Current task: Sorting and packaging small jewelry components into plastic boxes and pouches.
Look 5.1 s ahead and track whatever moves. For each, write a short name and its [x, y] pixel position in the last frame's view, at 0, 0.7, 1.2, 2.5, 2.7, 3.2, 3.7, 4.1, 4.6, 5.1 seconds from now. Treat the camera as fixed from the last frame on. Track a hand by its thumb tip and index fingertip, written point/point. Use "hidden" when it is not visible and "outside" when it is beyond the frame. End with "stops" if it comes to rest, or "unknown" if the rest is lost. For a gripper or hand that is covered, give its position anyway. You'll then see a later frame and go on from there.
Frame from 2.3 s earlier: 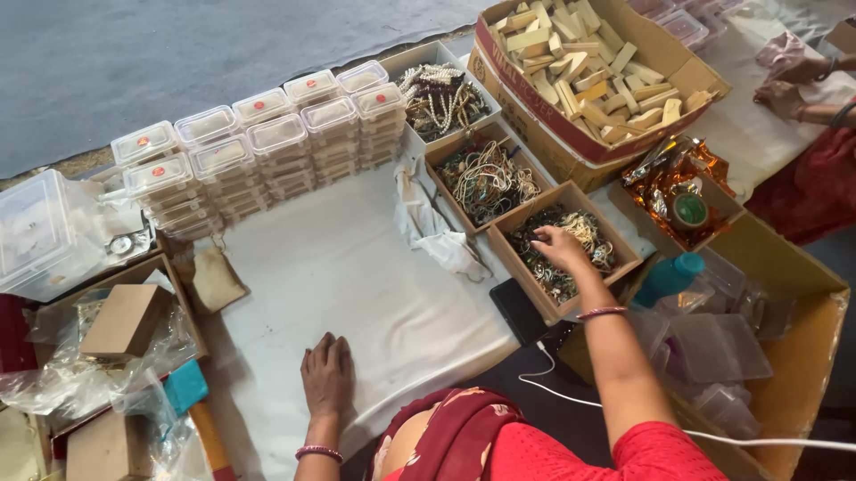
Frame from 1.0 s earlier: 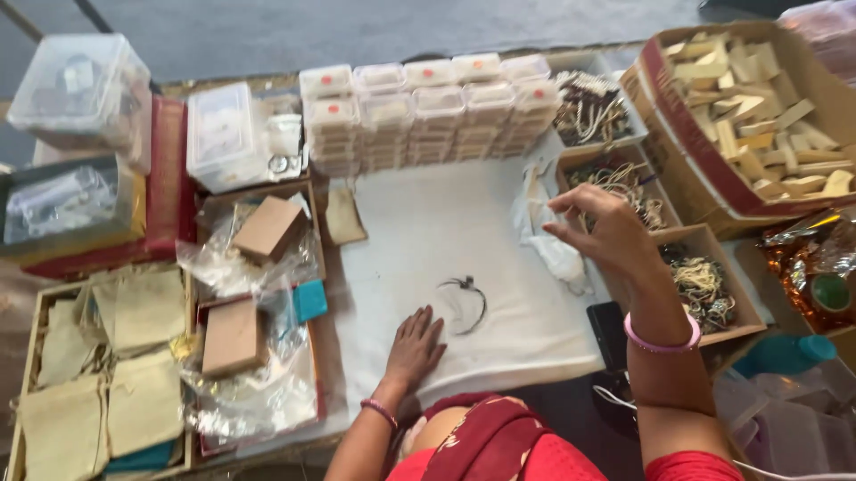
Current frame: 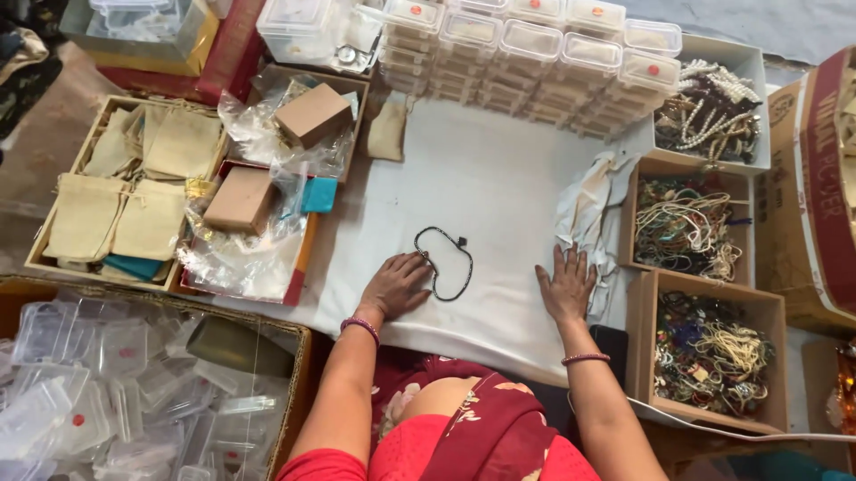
black beaded necklace: [444, 263] [444, 263] [444, 263] [452, 271] [451, 273] [507, 256] [485, 231] [477, 231] [485, 229] [453, 233]
white wiping cloth: [588, 216] [588, 216] [588, 216] [588, 216] [588, 216] [591, 219] [481, 208] [538, 191] [463, 189] [504, 200]
left hand: [427, 291]/[428, 267] [423, 287]/[421, 263] [425, 286]/[424, 263] [462, 256]/[471, 251] [455, 259]/[457, 258] [497, 234]/[496, 230] [434, 266]/[432, 255] [434, 259]/[432, 255] [438, 258]/[435, 250] [437, 258]/[438, 247]
right hand: [538, 270]/[559, 246] [537, 268]/[557, 249] [537, 270]/[559, 252] [544, 275]/[562, 258] [543, 275]/[563, 258] [587, 271]/[580, 255] [431, 268]/[435, 234] [524, 236]/[538, 208] [454, 264]/[454, 234] [467, 247]/[471, 240]

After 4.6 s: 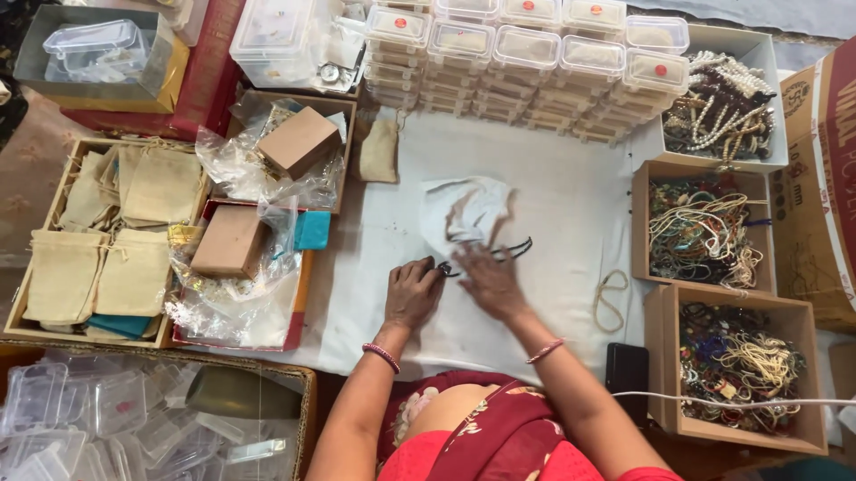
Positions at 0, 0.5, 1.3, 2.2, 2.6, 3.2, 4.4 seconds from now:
black beaded necklace: [492, 255] [460, 263] [474, 257] [503, 252] [483, 257] [476, 255] [454, 259]
white wiping cloth: [465, 216] [512, 223] [534, 219] [485, 220] [546, 210] [515, 218] [470, 223]
right hand: [458, 282]/[456, 251] [470, 262]/[473, 254] [507, 235]/[512, 221] [449, 278]/[453, 255] [535, 245]/[539, 232] [517, 257]/[516, 245] [475, 270]/[462, 260]

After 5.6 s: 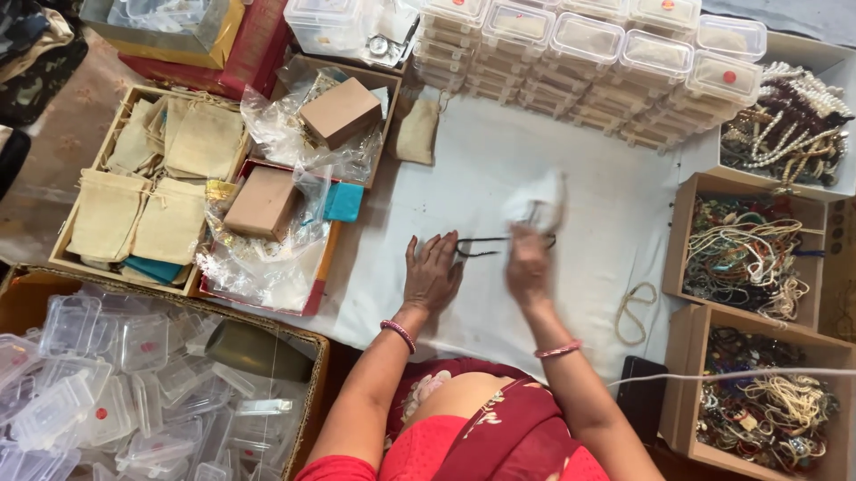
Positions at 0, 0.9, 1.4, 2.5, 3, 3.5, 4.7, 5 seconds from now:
black beaded necklace: [490, 246] [516, 243] [506, 251] [504, 265] [490, 262] [494, 258] [520, 254] [504, 257]
white wiping cloth: [536, 208] [477, 216] [614, 212] [603, 217] [563, 218] [559, 219] [475, 233] [579, 231]
left hand: [459, 263]/[454, 232] [453, 260]/[453, 257] [456, 268]/[456, 254] [455, 267]/[455, 261] [450, 262]/[449, 247] [451, 263]/[450, 248] [451, 267]/[448, 252] [455, 264]/[453, 247]
right hand: [517, 241]/[512, 226] [480, 262]/[484, 235] [581, 247]/[579, 233] [554, 262]/[554, 251] [535, 239]/[528, 227] [558, 264]/[557, 240] [458, 275]/[453, 248] [554, 263]/[559, 243]

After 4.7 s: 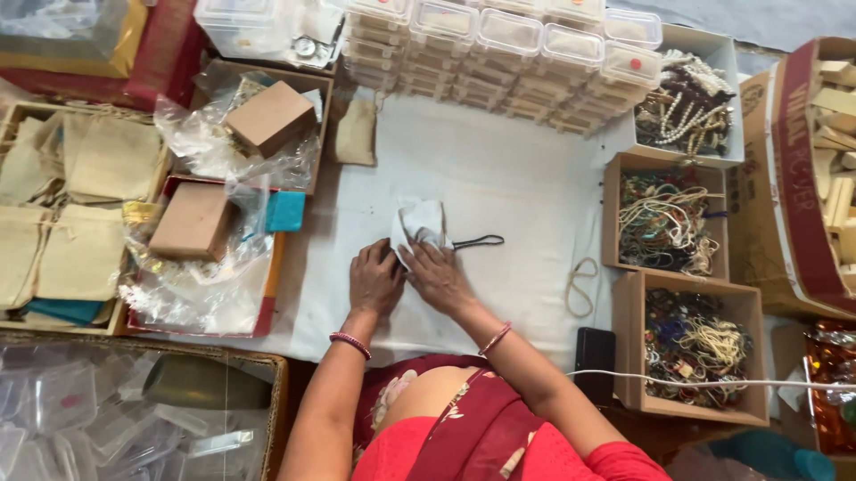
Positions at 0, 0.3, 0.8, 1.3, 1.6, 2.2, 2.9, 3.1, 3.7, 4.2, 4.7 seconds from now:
black beaded necklace: [468, 243] [453, 248] [432, 251] [465, 244] [441, 246] [435, 249] [463, 241] [440, 248] [441, 256] [438, 246] [451, 245]
white wiping cloth: [421, 228] [520, 213] [454, 216] [430, 218] [481, 214] [472, 207] [426, 226] [484, 218] [452, 220] [459, 209] [502, 198]
left hand: [402, 267]/[397, 252] [406, 263]/[401, 246] [406, 264]/[400, 246] [408, 263]/[402, 250] [408, 263]/[404, 246] [404, 264]/[402, 248] [402, 267]/[401, 252] [403, 266]/[403, 249] [434, 272]/[433, 266] [422, 274]/[423, 260] [422, 273]/[420, 262]
right hand: [410, 274]/[402, 247] [501, 248]/[503, 228] [438, 264]/[438, 238] [428, 252]/[420, 238] [477, 246]/[470, 230] [464, 247]/[459, 229] [428, 274]/[415, 261] [483, 254]/[481, 247] [449, 250]/[437, 248] [450, 238]/[439, 226] [495, 228]/[486, 209]

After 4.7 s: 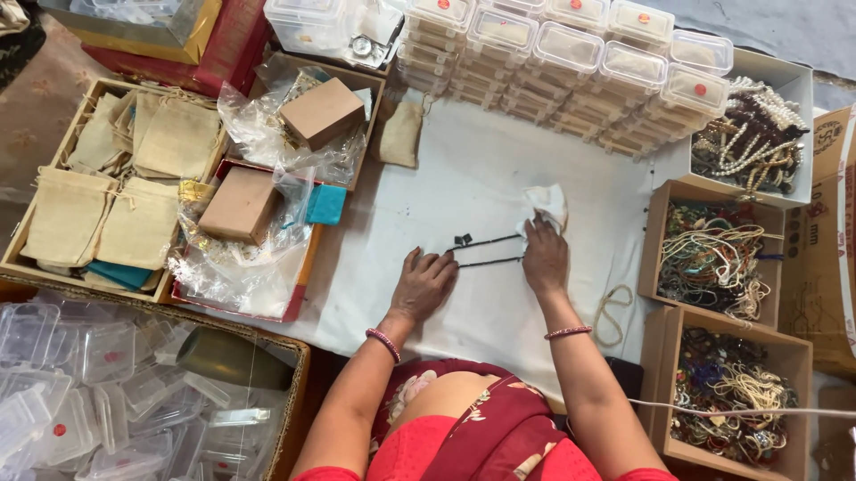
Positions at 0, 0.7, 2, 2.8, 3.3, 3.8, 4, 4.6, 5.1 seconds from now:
black beaded necklace: [486, 251] [482, 250] [480, 248] [468, 251] [487, 247] [479, 249] [470, 252] [487, 253] [473, 262]
white wiping cloth: [543, 211] [532, 209] [511, 210] [487, 209] [471, 219] [528, 198] [502, 207] [548, 201] [510, 213]
left hand: [453, 275]/[452, 264] [455, 277]/[448, 254] [459, 286]/[455, 254] [449, 278]/[446, 273] [453, 284]/[451, 276] [448, 281]/[444, 274] [456, 289]/[456, 279] [451, 285]/[446, 280] [584, 327]/[584, 279]
right hand: [532, 241]/[525, 220] [526, 242]/[514, 224] [516, 253]/[501, 231] [496, 253]/[479, 232] [476, 257]/[454, 242] [528, 242]/[518, 217] [498, 244]/[484, 228] [540, 235]/[536, 222] [490, 256]/[488, 236]

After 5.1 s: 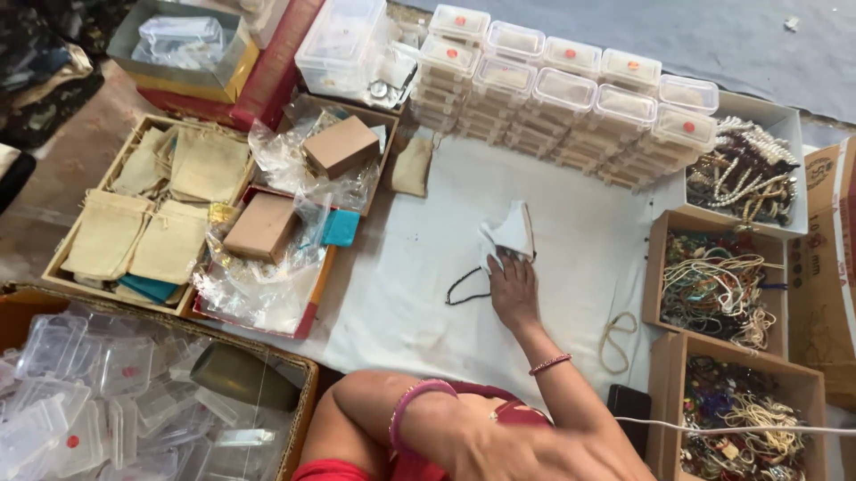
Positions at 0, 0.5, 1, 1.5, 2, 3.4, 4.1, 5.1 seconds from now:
black beaded necklace: [476, 283] [476, 283] [508, 269] [496, 278] [495, 290] [508, 279] [531, 275] [508, 288]
white wiping cloth: [510, 234] [515, 235] [476, 244] [596, 236] [608, 262] [608, 262] [496, 247] [565, 254]
left hand: [566, 323]/[563, 276] [583, 359]/[572, 278] [460, 328]/[460, 302] [457, 320]/[461, 300] [458, 311]/[450, 305] [449, 294]/[454, 289] [453, 306]/[465, 287] [453, 308]/[469, 286]
right hand: [493, 277]/[491, 257] [496, 277]/[496, 254] [478, 282]/[458, 267] [585, 271]/[578, 247] [537, 281]/[535, 272] [558, 278]/[554, 273] [481, 289]/[467, 274] [551, 296]/[550, 275]

